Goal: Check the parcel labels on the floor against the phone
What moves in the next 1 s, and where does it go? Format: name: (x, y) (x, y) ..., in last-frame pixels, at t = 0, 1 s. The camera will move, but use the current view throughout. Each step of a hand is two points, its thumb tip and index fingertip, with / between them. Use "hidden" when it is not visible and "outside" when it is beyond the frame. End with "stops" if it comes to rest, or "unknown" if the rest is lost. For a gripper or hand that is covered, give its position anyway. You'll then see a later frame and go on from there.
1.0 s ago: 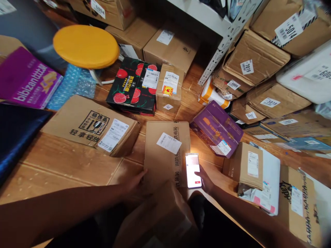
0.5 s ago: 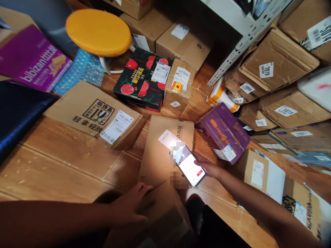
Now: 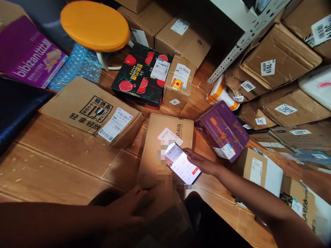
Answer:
right hand: (187, 157)/(179, 155) (187, 186)/(177, 154)

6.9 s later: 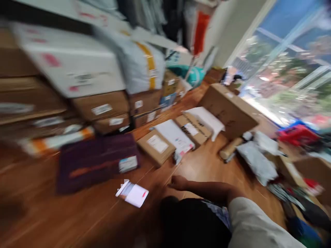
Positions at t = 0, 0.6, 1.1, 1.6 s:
smartphone: (133, 194) (124, 202) (116, 213) (83, 246)
right hand: (166, 190)/(169, 189) (132, 208)/(131, 197) (125, 214)/(120, 196) outside/(96, 219)

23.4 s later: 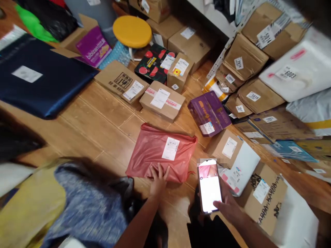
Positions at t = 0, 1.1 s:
smartphone: (209, 187) (231, 169)
red plastic mailer bag: (162, 154) (170, 122)
purple box with orange lettering: (209, 114) (225, 118)
left hand: (163, 179)/(169, 167) (208, 119)/(194, 108)
right hand: (213, 202)/(211, 172) (238, 185)/(229, 160)

